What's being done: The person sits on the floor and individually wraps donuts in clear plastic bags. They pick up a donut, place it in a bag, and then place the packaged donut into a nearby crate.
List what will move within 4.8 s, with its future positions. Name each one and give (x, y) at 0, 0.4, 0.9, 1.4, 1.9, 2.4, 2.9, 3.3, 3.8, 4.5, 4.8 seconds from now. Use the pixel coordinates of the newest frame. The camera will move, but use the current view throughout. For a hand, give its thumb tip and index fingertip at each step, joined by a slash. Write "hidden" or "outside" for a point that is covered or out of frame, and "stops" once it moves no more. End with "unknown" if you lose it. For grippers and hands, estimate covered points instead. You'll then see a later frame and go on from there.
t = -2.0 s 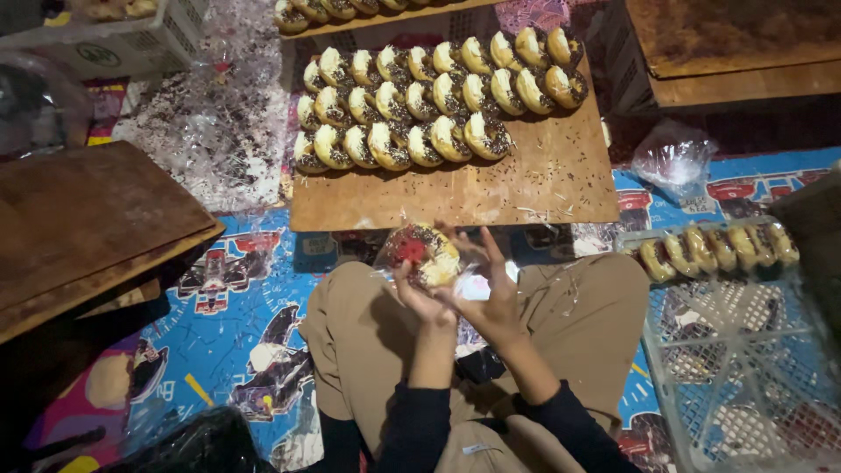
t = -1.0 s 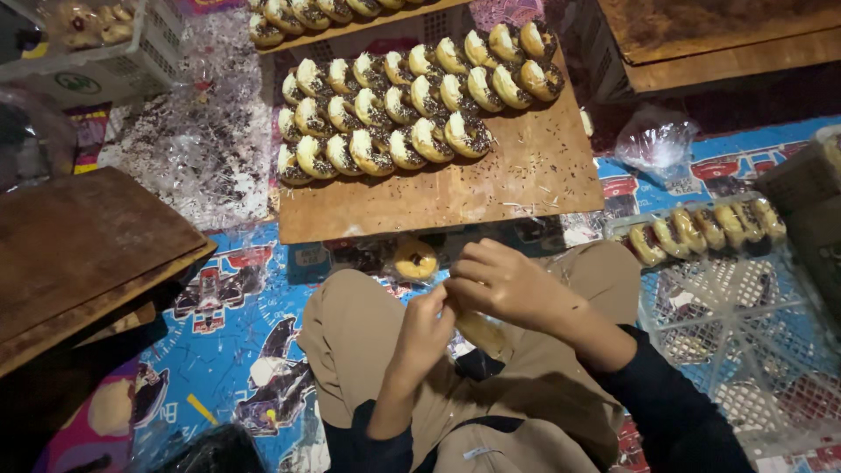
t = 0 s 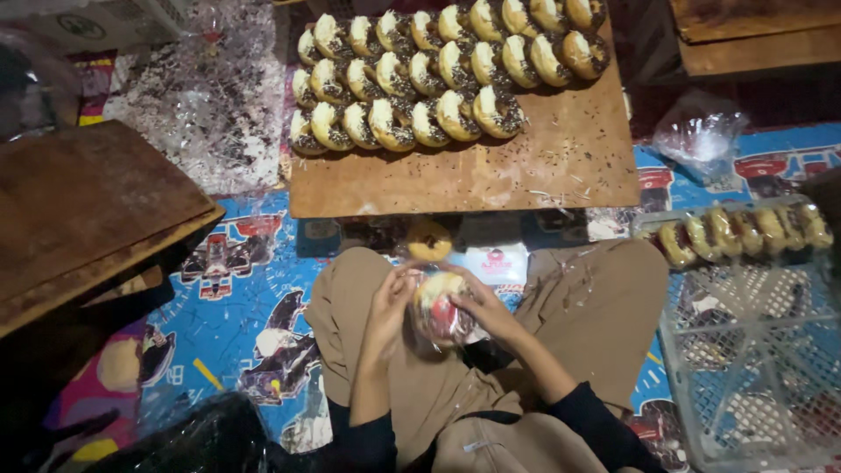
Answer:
sprinkled donut in clear bag: (443, 309) (400, 287) (401, 288) (436, 247) (430, 233) stops
chocolate sprinkle and cream donut: (498, 112) (498, 112) (498, 112) (498, 112) (498, 112) (498, 112) (498, 112) (506, 99) (544, 124) (472, 232) (462, 248)
clear plastic bag with red logo: hidden hidden hidden hidden (482, 263) (504, 292) (473, 250) (422, 250) (421, 244) (425, 230) (430, 236)
left hand: (409, 280)/(415, 267) (367, 271)/(367, 272) (376, 298)/(370, 302) (449, 255)/(430, 233) (480, 261)/(469, 239) (511, 257)/(514, 262) (440, 244)/(450, 210) (397, 242)/(405, 237) (386, 242)/(405, 231) (408, 229)/(414, 210) (410, 237)/(400, 205)
right hand: (449, 297)/(443, 270) (430, 258)/(431, 272) (450, 291)/(456, 291) (489, 251)/(485, 214) (490, 231)/(491, 221) (519, 283)/(511, 271) (478, 293)/(455, 255) (486, 114)/(540, 88) (527, 152)/(566, 118) (463, 262)/(491, 216) (460, 277)/(476, 224)

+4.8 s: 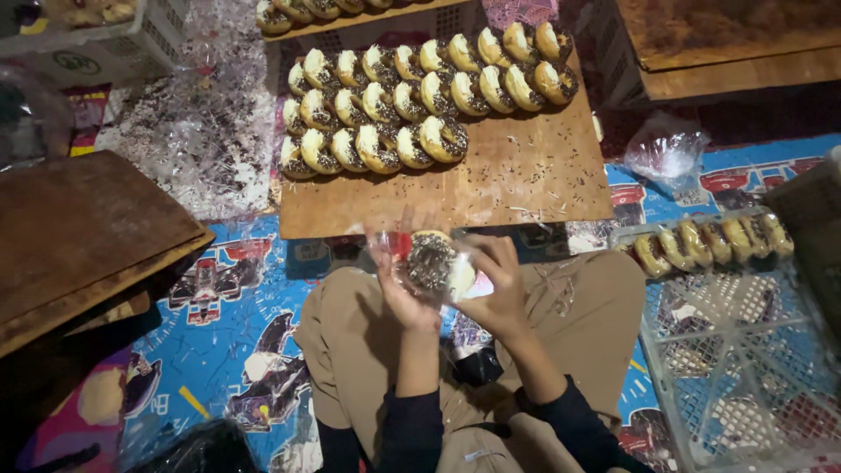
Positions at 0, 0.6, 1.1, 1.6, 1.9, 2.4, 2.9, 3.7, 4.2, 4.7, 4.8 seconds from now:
sprinkled donut in clear bag: (412, 254) (412, 254) (412, 254) (412, 254) (412, 254) (412, 254) (412, 254) (412, 254) (412, 254) (391, 298) (385, 311)
chocolate sprinkle and cream donut: (438, 264) (450, 267) (487, 330) (457, 333) (435, 336) (436, 339) (402, 284) (371, 290) (384, 303) (412, 264) (414, 270)
clear plastic bag with red logo: (410, 256) (444, 263) (485, 325) (460, 329) (438, 331) (437, 338) (403, 285) (372, 290) (385, 306) (412, 265) (414, 272)
left hand: (391, 257)/(381, 228) (424, 261)/(454, 249) (465, 297)/(478, 284) (443, 307)/(451, 303) (422, 306)/(439, 300) (426, 325)/(433, 317) (405, 306)/(384, 274) (337, 286)/(339, 290) (364, 314)/(358, 321) (401, 252)/(410, 263) (406, 258)/(412, 263)
right hand: (440, 294)/(452, 242) (458, 307)/(452, 299) (470, 290)/(477, 272) (471, 282)/(473, 268) (466, 317)/(464, 300) (443, 319)/(445, 301) (427, 343)/(432, 272) (410, 273)/(407, 278) (406, 310)/(416, 311) (421, 263)/(438, 266) (417, 269)/(421, 269)

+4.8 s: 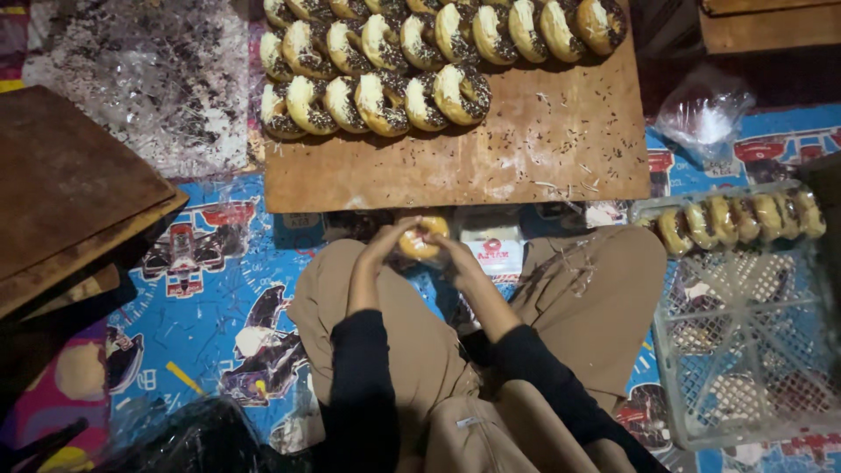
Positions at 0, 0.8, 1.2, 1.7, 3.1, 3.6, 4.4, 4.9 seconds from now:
sprinkled donut in clear bag: (396, 292) (356, 381) (483, 355) (737, 285) (699, 290) stops
wrapped donut: hidden (355, 353) (472, 329) (755, 282) (724, 286) stops
wrapped donut: hidden (348, 332) (473, 307) (777, 283) (751, 281) stops
chocolate sprinkle and cream donut: (422, 239) (363, 397) (472, 375) (710, 286) (675, 294) stops
clear plastic bag with red logo: (422, 240) (363, 397) (472, 375) (710, 286) (675, 294) stops
left hand: (412, 222)/(417, 226) (373, 420)/(345, 354) (470, 423)/(447, 296) (451, 341)/(449, 283) (443, 331)/(438, 309) (467, 362)/(440, 314) (164, 335)/(172, 324) (282, 314)/(278, 299)
right hand: (425, 237)/(428, 234) (378, 413)/(344, 349) (464, 397)/(476, 327) (700, 291)/(752, 270) (569, 270)/(591, 223) (446, 350)/(455, 362) (330, 403)/(313, 387) (472, 315)/(469, 305)

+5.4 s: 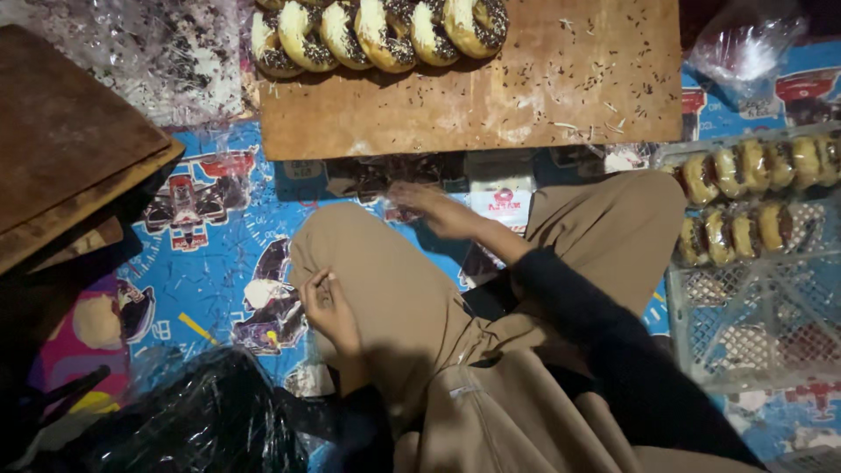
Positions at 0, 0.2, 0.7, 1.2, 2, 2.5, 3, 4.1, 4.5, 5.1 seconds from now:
stack of clear printed bags: (501, 202) (501, 202) (452, 198) (482, 198) (494, 213) (501, 203) (501, 200) (509, 198) stops
left hand: (333, 278)/(329, 272) (330, 274)/(327, 270) (331, 277)/(328, 271) (457, 219)/(458, 182) (468, 195)/(446, 184) (443, 209)/(431, 195) (364, 200)/(365, 189) (366, 201)/(370, 191) (373, 200)/(377, 190) (440, 184)/(439, 176)
right hand: (431, 226)/(409, 211) (446, 255)/(449, 253) (461, 214)/(457, 204) (524, 201)/(541, 182) (531, 196)/(541, 177) (492, 220)/(487, 202) (463, 251)/(468, 207) (417, 216)/(425, 208) (470, 192)/(456, 183) (513, 170)/(514, 169)

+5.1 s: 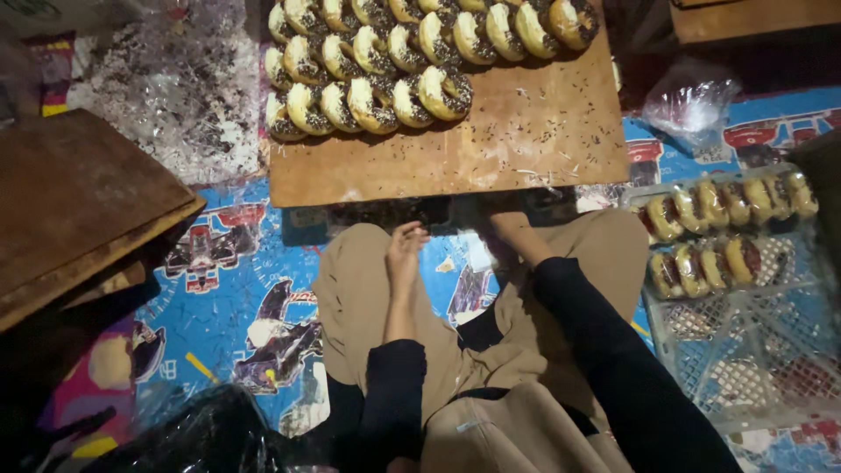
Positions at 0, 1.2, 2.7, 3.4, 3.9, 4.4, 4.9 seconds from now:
chocolate sprinkle and cream donut: (445, 93) (441, 90) (440, 236) (477, 317) (416, 289) (421, 264) (398, 303)
clear plastic bag with red logo: hidden (383, 239) (430, 234) (476, 316) (420, 288) (420, 268) (397, 303)
left hand: (418, 232)/(418, 226) (365, 231)/(373, 228) (409, 239)/(421, 209) (460, 279)/(465, 272) (389, 276)/(406, 270) (382, 295)/(360, 271) (356, 266)/(364, 272)
right hand: (487, 219)/(488, 218) (424, 121)/(444, 81) (443, 274)/(478, 208) (459, 282)/(458, 263) (495, 224)/(503, 211) (411, 287)/(424, 230) (418, 244)/(415, 258)

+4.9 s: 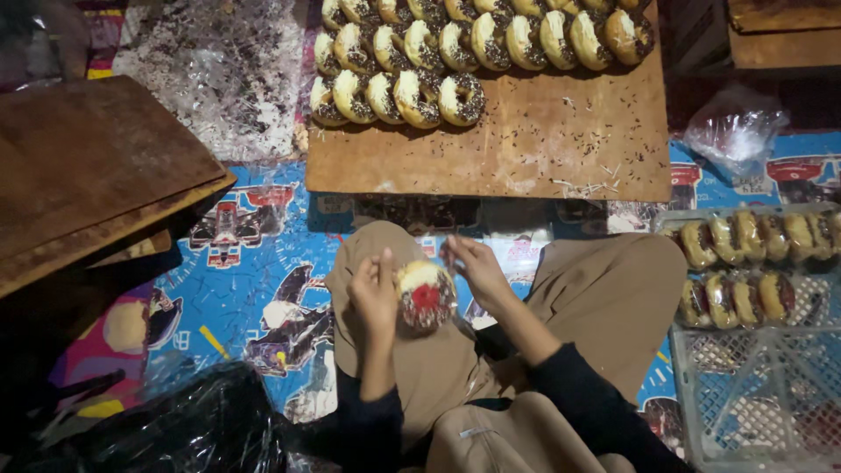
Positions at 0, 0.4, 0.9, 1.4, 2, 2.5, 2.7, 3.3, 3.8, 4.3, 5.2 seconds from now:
chocolate sprinkle and cream donut: (424, 296) (411, 273) (453, 229) stops
chocolate sprinkle and cream donut: (461, 100) (461, 100) (461, 100) (461, 100) (461, 100) (461, 100) (461, 100) (454, 92) (498, 128) (467, 245) (516, 315)
clear plastic bag with red logo: (424, 296) (411, 275) (453, 229) stops
clear plastic bag with red logo: hidden hidden hidden (503, 249) (530, 233) (545, 221) (526, 215) (379, 230) (384, 236) (404, 228) (513, 306)
left hand: (387, 254)/(394, 261) (384, 289)/(381, 291) (441, 229)/(433, 225) (496, 236)/(473, 215) (554, 267)/(546, 230) (529, 263)/(540, 238) (529, 271)/(541, 246) (352, 223)/(368, 215) (351, 234)/(373, 224) (368, 232)/(388, 200) (494, 271)/(495, 267)
right hand: (450, 239)/(444, 252) (438, 284)/(441, 292) (518, 224)/(518, 207) (510, 244)/(511, 234) (533, 256)/(526, 238) (523, 252)/(535, 206) (497, 229)/(502, 192) (437, 118)/(480, 89) (496, 173)/(539, 107) (461, 266)/(524, 192) (502, 266)/(502, 239)

